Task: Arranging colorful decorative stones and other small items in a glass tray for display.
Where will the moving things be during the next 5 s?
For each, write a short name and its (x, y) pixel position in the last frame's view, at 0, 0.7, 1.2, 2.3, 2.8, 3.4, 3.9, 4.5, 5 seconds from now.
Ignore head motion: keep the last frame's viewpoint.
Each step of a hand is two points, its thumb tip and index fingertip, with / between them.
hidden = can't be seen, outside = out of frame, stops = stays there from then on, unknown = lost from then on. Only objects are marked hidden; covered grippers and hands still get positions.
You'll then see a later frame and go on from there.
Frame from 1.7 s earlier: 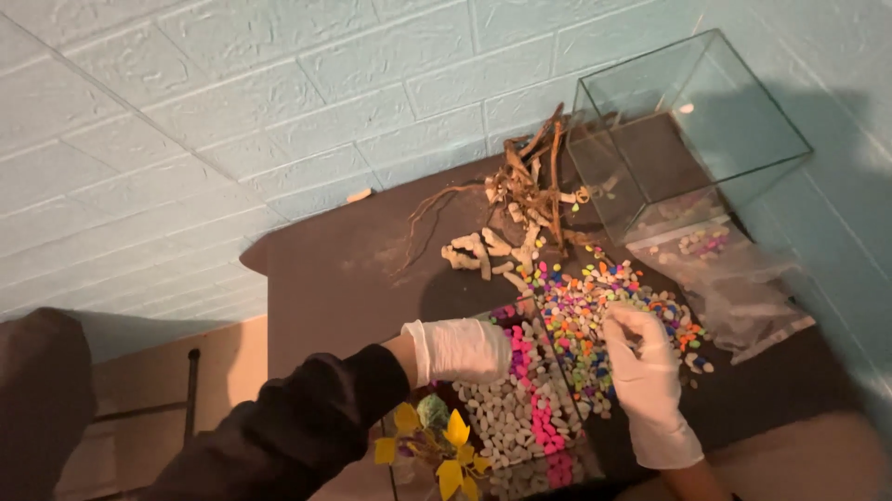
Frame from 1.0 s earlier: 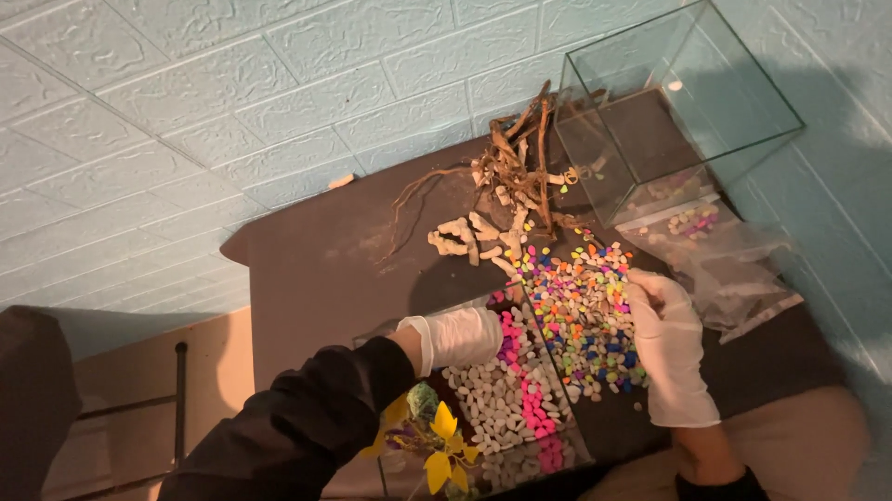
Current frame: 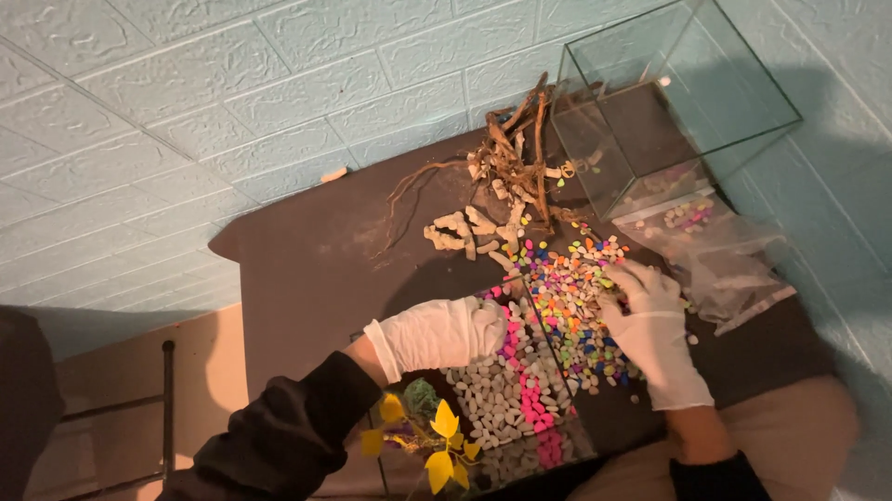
small white pebble: hidden (597, 292) (562, 326) (528, 344) hidden hidden hidden hidden hidden
left hand: (483, 334)/(485, 326) (482, 338)/(485, 317) (569, 340)/(588, 351) (525, 351)/(519, 358) (482, 317)/(485, 309) (496, 306)/(494, 299) (495, 322)/(489, 312) (477, 312)/(468, 307) (458, 294)/(469, 284)
right hand: (604, 301)/(605, 281) (607, 296)/(599, 277) (570, 348)/(601, 307) (585, 333)/(571, 320) (599, 306)/(588, 298) (591, 291)/(590, 294) (589, 290)/(591, 292) (648, 284)/(644, 282) (617, 287)/(629, 282)

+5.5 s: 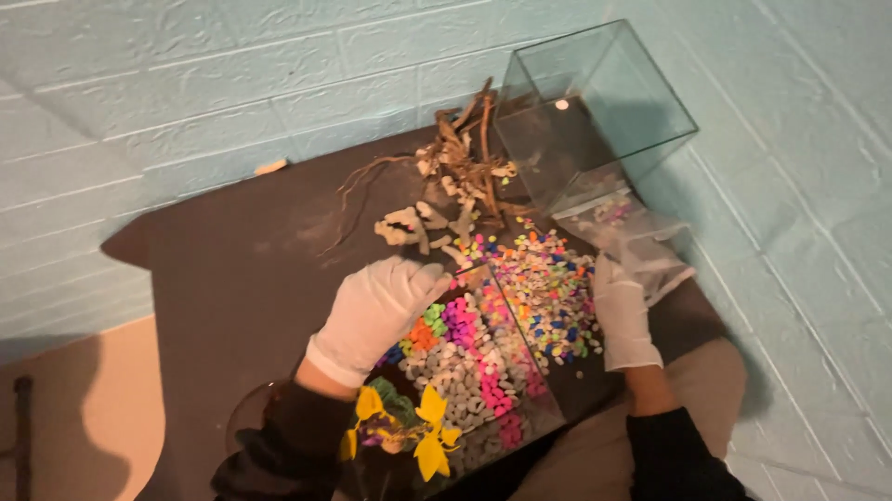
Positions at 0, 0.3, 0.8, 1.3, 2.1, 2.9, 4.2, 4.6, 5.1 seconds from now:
small white pebble: hidden hidden hidden hidden (530, 297) (488, 320) (480, 344) hidden hidden
left hand: (438, 284)/(424, 283) (448, 295)/(423, 307) (456, 333)/(449, 316) (450, 323)/(443, 305) (448, 326)/(452, 304) (483, 316)/(468, 327) (479, 360)/(474, 346) (486, 365)/(476, 345) (481, 341)/(474, 336)
right hand: (595, 273)/(605, 258) (590, 274)/(587, 265) (527, 310)/(532, 293) (581, 285)/(579, 286) (532, 304)/(528, 298) (504, 339)/(500, 324) (548, 274)/(545, 268) stops

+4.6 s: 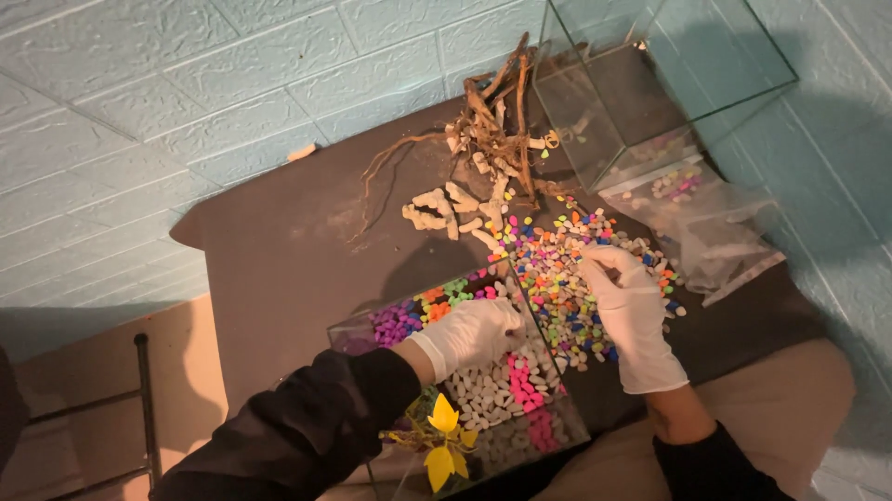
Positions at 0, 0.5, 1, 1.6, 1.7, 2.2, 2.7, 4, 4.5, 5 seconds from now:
left hand: (522, 351)/(512, 330) (517, 326)/(510, 320) (514, 333)/(506, 325) (512, 332)/(508, 316) (516, 338)/(509, 319) (511, 338)/(502, 323) (514, 343)/(511, 326) (517, 322)/(519, 319) (502, 290)/(512, 291) (510, 311)/(505, 315)
right hand: (583, 262)/(583, 254) (579, 263)/(580, 257) (577, 264)/(578, 256) (595, 257)/(594, 249) (596, 256)/(594, 249) (598, 256)/(603, 248) (575, 273)/(570, 266) (568, 289)/(566, 276) (583, 267)/(579, 260) (590, 260)/(589, 256)

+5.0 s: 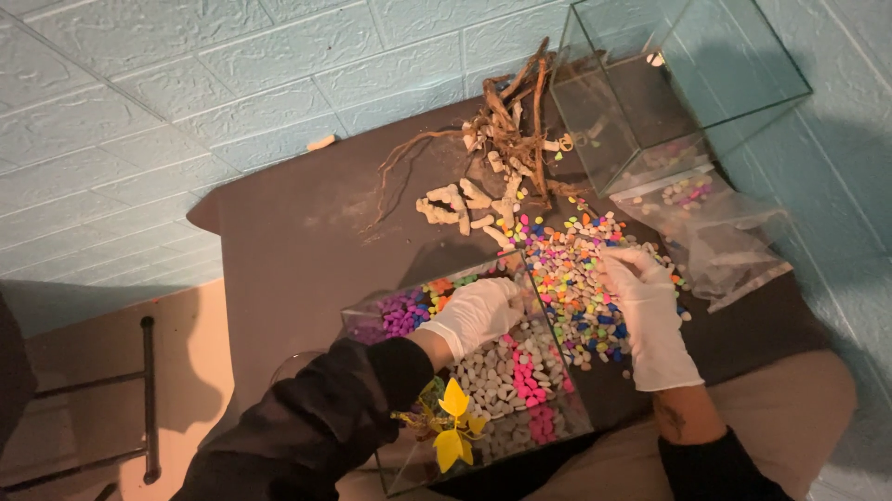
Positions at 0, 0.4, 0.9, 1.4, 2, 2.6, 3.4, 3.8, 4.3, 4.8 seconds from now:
small white pebble: hidden (565, 291) (569, 281) (547, 302) hidden hidden hidden hidden hidden hidden
left hand: (519, 306)/(513, 309) (524, 309)/(524, 310) (538, 315)/(532, 326) (540, 323)/(549, 309) (502, 326)/(507, 315) (515, 305)/(513, 309) (512, 304)/(510, 305) (510, 312)/(514, 314) (497, 305)/(509, 306) (468, 274)/(493, 278)
right hand: (601, 256)/(600, 252) (565, 300)/(568, 284) (574, 283)/(574, 277) (546, 312)/(546, 302) (580, 264)/(579, 255) (578, 270)/(575, 269) (586, 268)/(581, 275) (571, 284)/(567, 277) (552, 306)/(551, 296) (562, 300)/(550, 290)

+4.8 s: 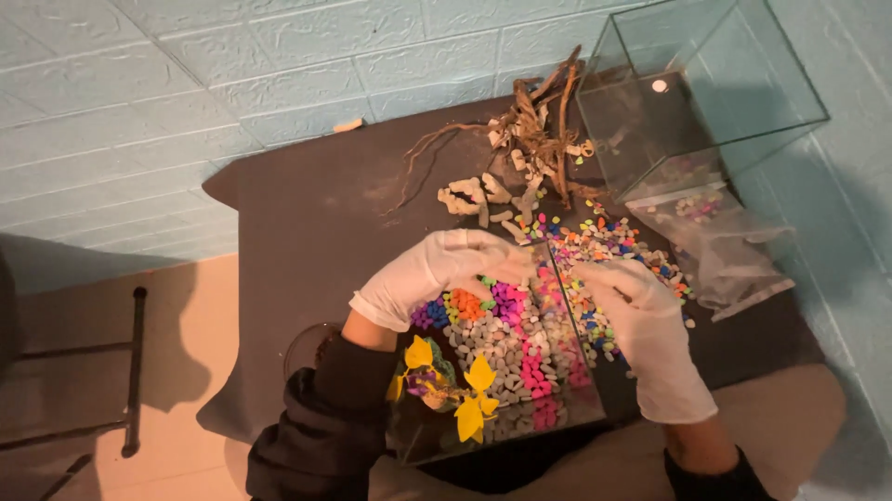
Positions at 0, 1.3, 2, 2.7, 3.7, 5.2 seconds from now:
left hand: (509, 250)/(529, 258) (378, 464)/(377, 452) (408, 454)/(383, 401) (409, 443)/(383, 385) (402, 445)/(378, 389) (358, 455)/(402, 425)
right hand: (586, 290)/(574, 279) (548, 341)/(549, 353) (633, 331)/(634, 329) (643, 304)/(641, 297) (609, 296)/(602, 289) (555, 342)/(507, 353)

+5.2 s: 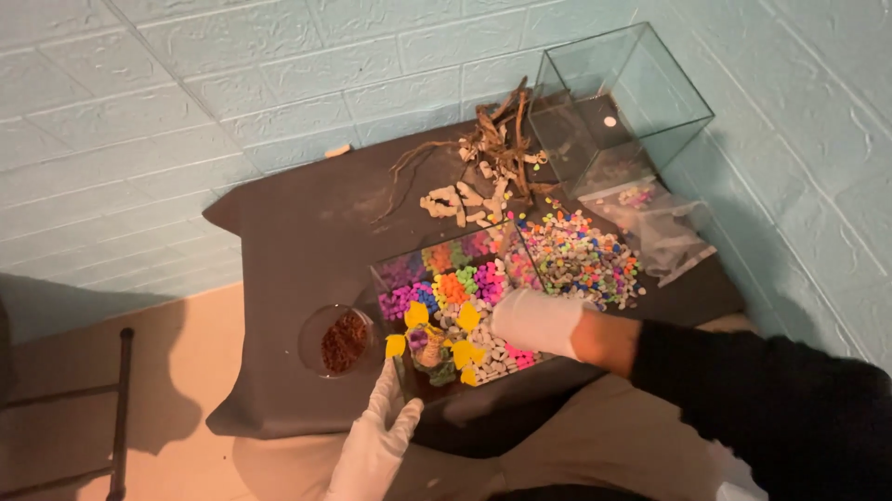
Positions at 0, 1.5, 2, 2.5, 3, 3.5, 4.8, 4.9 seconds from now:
left hand: (364, 430)/(402, 403) (412, 405)/(386, 358) (412, 383)/(381, 356) (408, 382)/(383, 358) (408, 383)/(383, 360) (414, 381)/(387, 353) stops
right hand: (530, 309)/(490, 329) (585, 259)/(592, 278) (569, 341)/(554, 307) (592, 265)/(588, 241) (563, 269)/(555, 264) (570, 273)/(563, 275) (521, 323)/(521, 327) (525, 326)/(519, 325)

